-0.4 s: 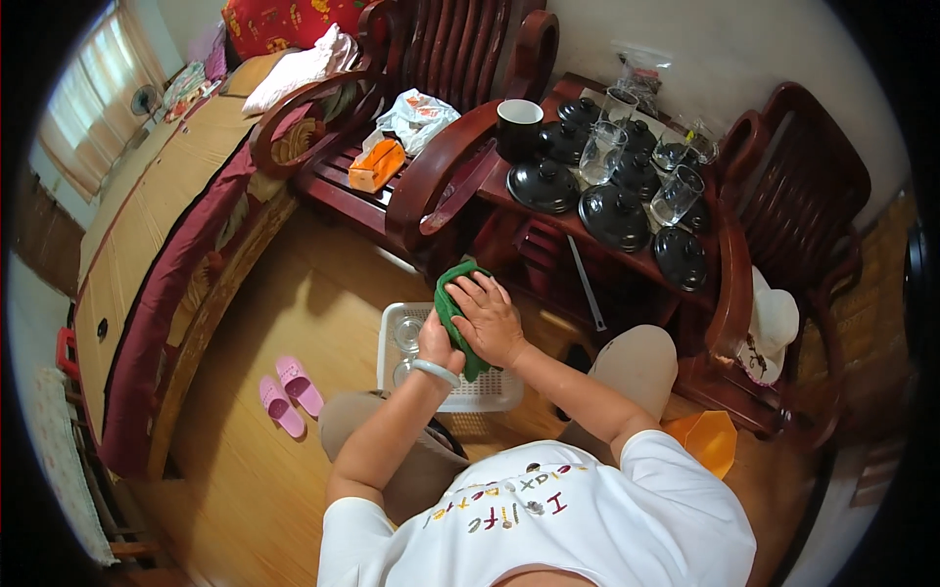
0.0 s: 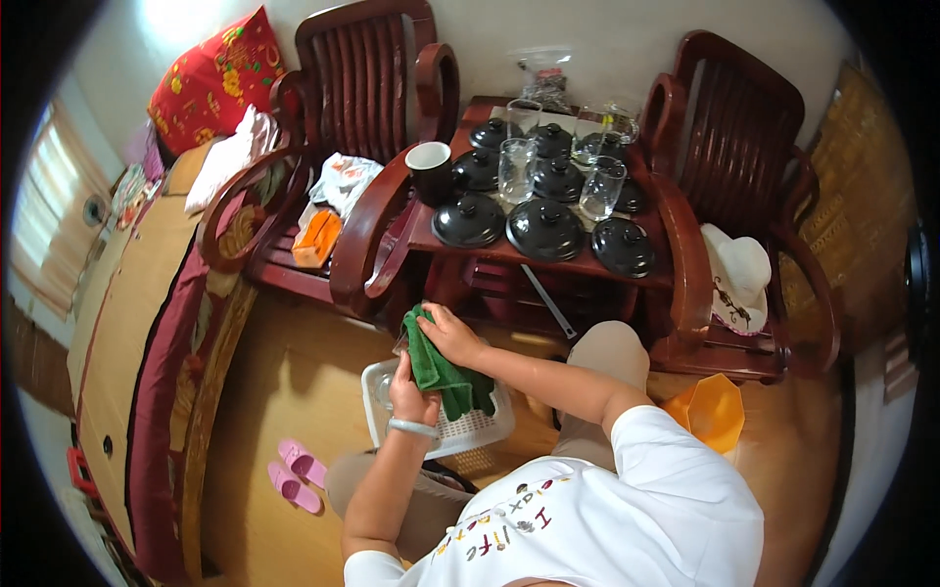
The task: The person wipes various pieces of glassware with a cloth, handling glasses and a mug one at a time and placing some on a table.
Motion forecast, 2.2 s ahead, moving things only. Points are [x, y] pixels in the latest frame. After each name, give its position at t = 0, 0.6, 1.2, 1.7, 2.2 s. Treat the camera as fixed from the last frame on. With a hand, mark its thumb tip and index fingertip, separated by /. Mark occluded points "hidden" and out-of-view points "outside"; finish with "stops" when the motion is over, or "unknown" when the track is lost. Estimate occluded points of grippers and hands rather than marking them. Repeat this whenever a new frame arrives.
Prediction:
green cloth: [444, 368] [467, 363] [445, 343] [470, 348] [470, 381]
clear glass mug with colorful print: [410, 346] [433, 344] [432, 345] [445, 347] [441, 335]
left hand: [401, 350]/[421, 335] [401, 340]/[397, 374] [418, 341]/[409, 362] [405, 336]/[402, 364] [406, 339]/[402, 360]
right hand: [419, 318]/[422, 302] [443, 323]/[430, 336] [449, 321]/[448, 304] [453, 299]/[435, 323] [447, 324]/[437, 343]

